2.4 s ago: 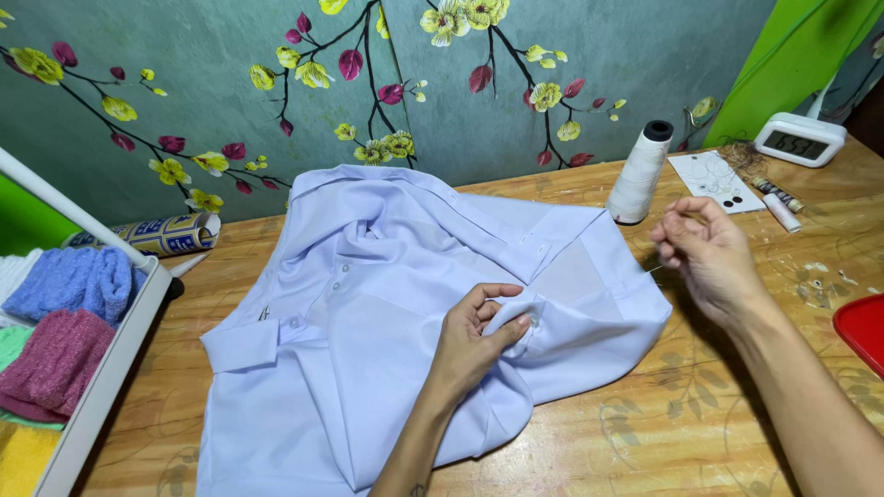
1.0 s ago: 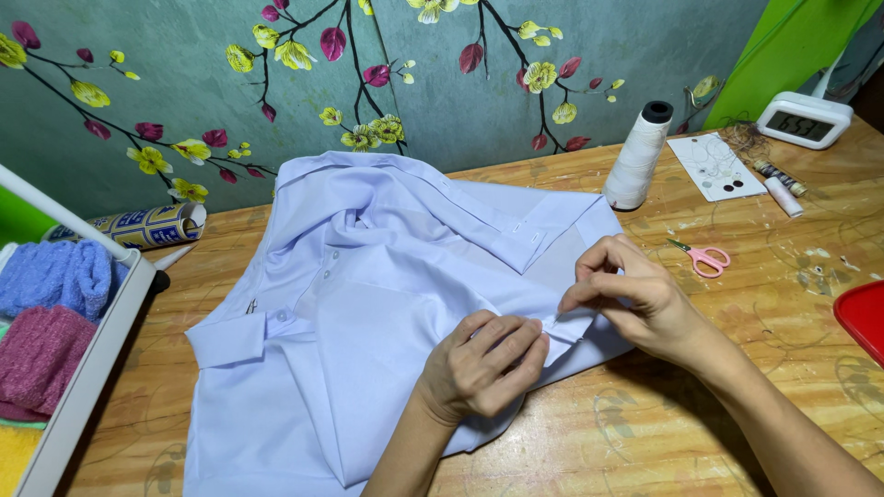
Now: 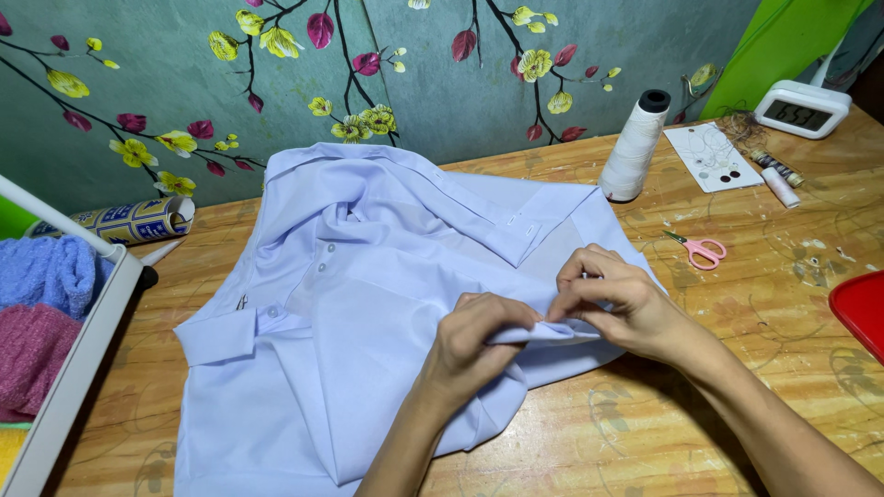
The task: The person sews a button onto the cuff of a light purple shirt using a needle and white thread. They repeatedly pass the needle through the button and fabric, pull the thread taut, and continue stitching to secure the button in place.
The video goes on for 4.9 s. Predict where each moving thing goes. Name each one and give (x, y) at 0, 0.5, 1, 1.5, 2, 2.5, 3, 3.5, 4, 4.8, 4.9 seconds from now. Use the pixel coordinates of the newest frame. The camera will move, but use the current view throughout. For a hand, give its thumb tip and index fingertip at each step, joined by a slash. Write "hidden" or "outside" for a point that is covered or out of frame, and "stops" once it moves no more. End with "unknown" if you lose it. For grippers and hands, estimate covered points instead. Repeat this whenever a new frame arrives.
sewing needle with white thread: (547, 319) (523, 308) (566, 280) (666, 221) (712, 215) (595, 252) (530, 295) (522, 295) (526, 296) (547, 318) (547, 318)
left hand: (524, 344)/(523, 322) (519, 312)/(490, 269) (527, 315)/(525, 296) (517, 329)/(519, 324) (513, 318)/(513, 317) (510, 302)/(509, 279) (517, 307)/(510, 290) (514, 302)/(509, 290) (522, 311)/(522, 296) (535, 342)/(543, 335) (535, 344)/(543, 337)
right hand: (569, 321)/(555, 316) (548, 322)/(534, 306) (586, 252)/(582, 248) (678, 202)/(679, 202) (721, 194)/(728, 193) (620, 254)/(612, 242) (553, 314)/(543, 293) (558, 316)/(534, 291) (547, 309)/(528, 282) (557, 320)/(555, 318) (555, 321)/(553, 320)

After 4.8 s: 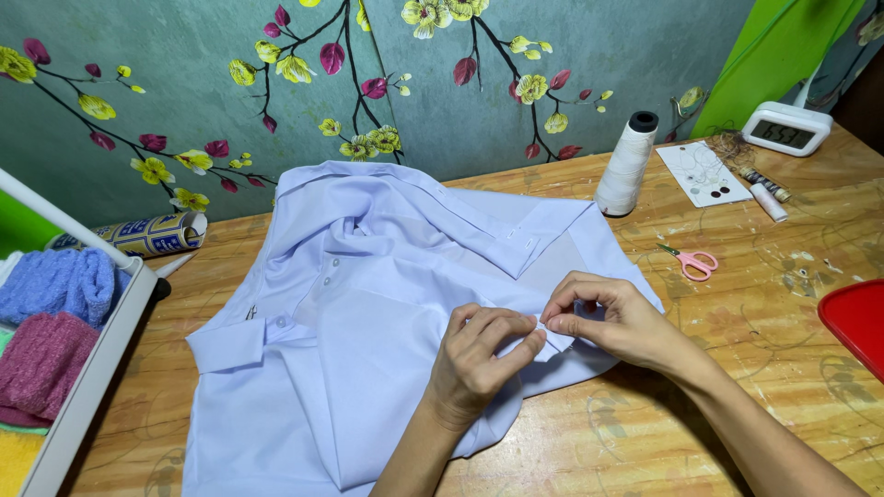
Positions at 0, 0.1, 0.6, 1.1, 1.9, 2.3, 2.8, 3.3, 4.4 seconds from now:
sewing needle with white thread: (543, 324) (543, 324) (605, 253) (675, 238) (709, 211) (564, 307) (552, 326) stops
left hand: (532, 345)/(538, 339) (532, 347)/(538, 340) (528, 330)/(523, 303) (522, 321)/(516, 290) (527, 327)/(527, 299) (534, 346)/(539, 334) (538, 353)/(540, 346) (536, 355)/(540, 349) (536, 344)/(513, 296)
right hand: (553, 326)/(551, 324) (551, 327)/(549, 326) (619, 235)/(614, 247) (685, 210)/(692, 205) (708, 210)/(714, 206) (601, 306)/(580, 297) (594, 319)/(564, 314) (593, 317)/(570, 319) (564, 329)/(560, 331)

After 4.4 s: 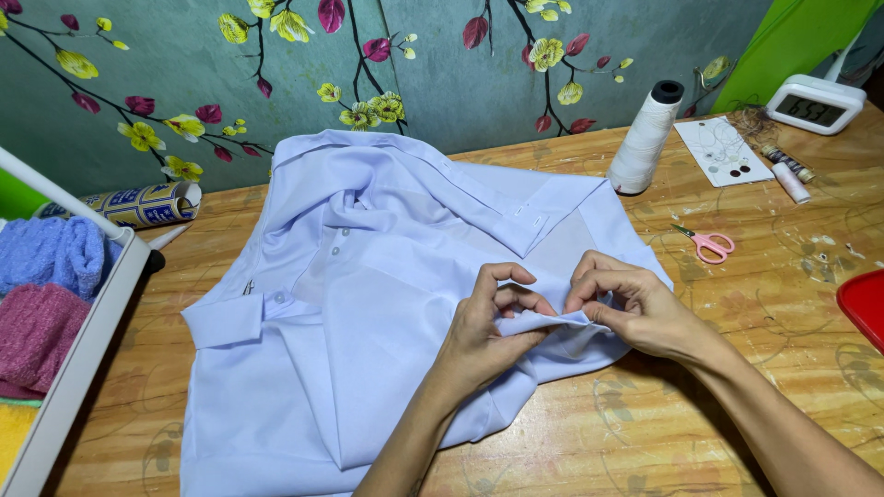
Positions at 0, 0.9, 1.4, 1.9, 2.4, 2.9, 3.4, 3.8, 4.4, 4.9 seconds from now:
sewing needle with white thread: (566, 313) (540, 305) (580, 278) (699, 206) (738, 214) (554, 283) (541, 291) stops
left hand: (548, 330)/(526, 279) (539, 309)/(511, 263) (547, 313)/(537, 295) (538, 318)/(540, 302) (536, 308)/(536, 296) (525, 293)/(522, 276) (528, 295)/(525, 280) stops
right hand: (577, 314)/(573, 316) (565, 314)/(555, 299) (594, 253)/(589, 252) (709, 197)/(712, 191) (758, 191)/(763, 195) (583, 297)/(575, 279) (562, 311)/(556, 288) (573, 309)/(554, 289) (559, 310)/(565, 295) (558, 301)/(568, 287)

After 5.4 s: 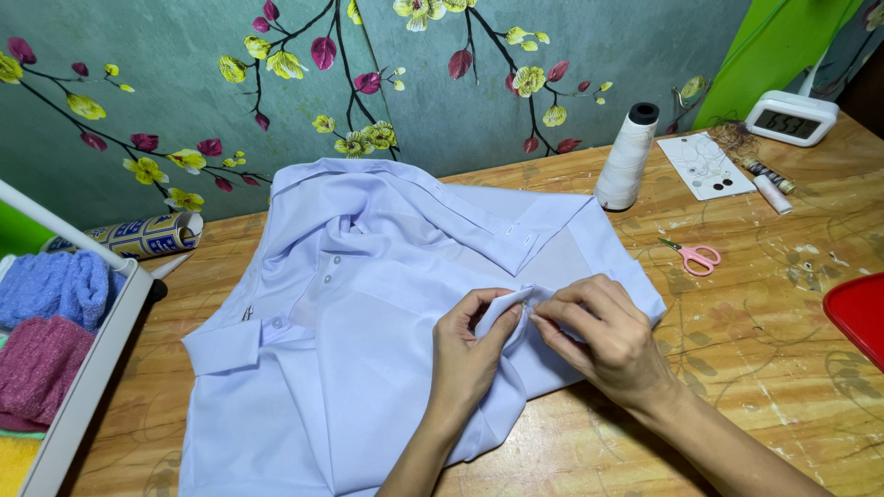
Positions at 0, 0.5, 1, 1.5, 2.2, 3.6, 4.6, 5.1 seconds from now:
sewing needle with white thread: (529, 311) (531, 318) (533, 312) (532, 311) (551, 323) (726, 204) (555, 314) (580, 283)
left hand: (517, 310)/(518, 295) (511, 304)/(511, 291) (515, 307)/(514, 293) (521, 313)/(523, 299) (539, 349)/(550, 339) (525, 320)/(530, 311) (525, 318)/(524, 303) (523, 318)/(519, 291)
right hand: (539, 323)/(544, 305) (544, 333)/(545, 319) (543, 327)/(544, 313) (540, 327)/(544, 312) (565, 326)/(559, 323) (694, 212)/(714, 207) (568, 321)/(569, 312) (581, 281)/(580, 280)

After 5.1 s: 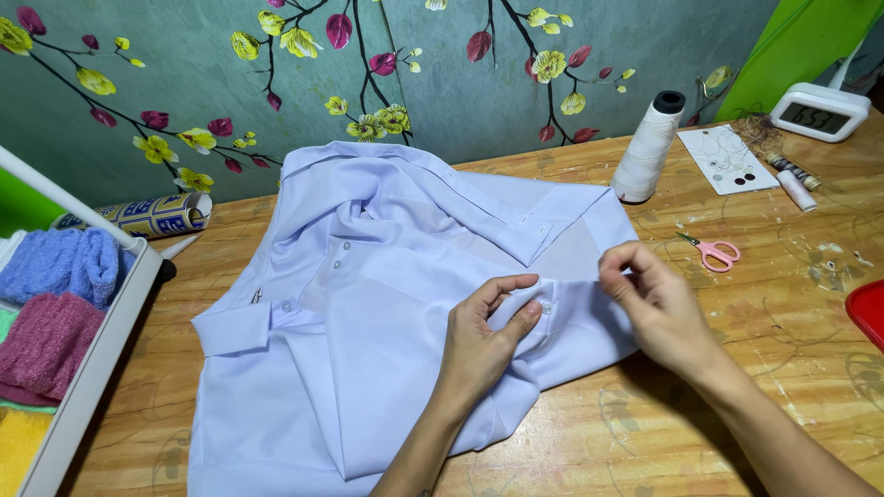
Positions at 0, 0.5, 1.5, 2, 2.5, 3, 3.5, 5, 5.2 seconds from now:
sewing needle with white thread: (598, 275) (774, 207) (569, 309) (570, 309) (559, 311) (558, 296) (559, 302) (596, 281) (601, 278)
left hand: (540, 308)/(535, 281) (533, 306)/(530, 279) (543, 342)/(548, 334) (536, 306)/(516, 268) (535, 302)/(507, 269) (528, 298)/(499, 271) (520, 295)/(492, 274) (507, 289)/(492, 288) (504, 288)/(503, 281)
right hand: (599, 273)/(598, 272) (780, 189)/(797, 193) (579, 321)/(584, 305) (579, 311)/(586, 299) (563, 319)/(571, 310) (565, 318)/(569, 290) (574, 324)/(576, 323) (630, 273)/(621, 289) (653, 257)/(627, 275)

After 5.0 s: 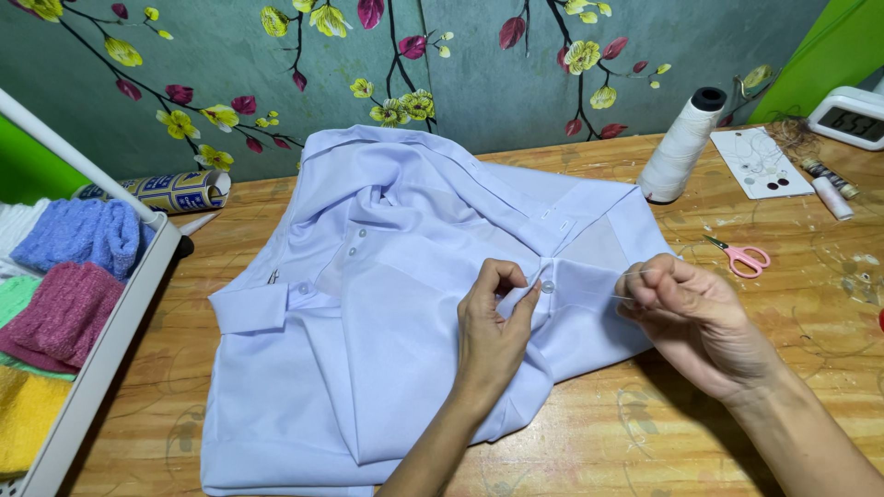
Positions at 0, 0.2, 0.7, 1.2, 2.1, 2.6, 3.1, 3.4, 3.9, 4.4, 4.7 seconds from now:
sewing needle with white thread: (633, 282) (637, 279) (654, 281) (620, 261) (576, 299) (596, 312) (588, 321) (603, 307) (581, 313) (614, 364) (634, 375)
left hand: (536, 285)/(520, 283) (534, 284)/(534, 276) (525, 298)/(565, 292) (606, 370)/(561, 283) (604, 384)/(603, 328) (590, 358)/(611, 347) (607, 367)/(627, 355) (611, 373)/(619, 353) (616, 444)/(611, 328) (627, 427)/(649, 384) (629, 433)/(652, 390)
right hand: (670, 276)/(659, 292) (696, 260)/(666, 278) (709, 275)/(639, 277) (641, 278)/(620, 276) (592, 291)/(583, 298) (603, 291)/(573, 328) (602, 321)/(597, 331) (610, 298)/(604, 315) (615, 339)/(584, 319) (641, 368)/(616, 371) (650, 370)/(635, 374)

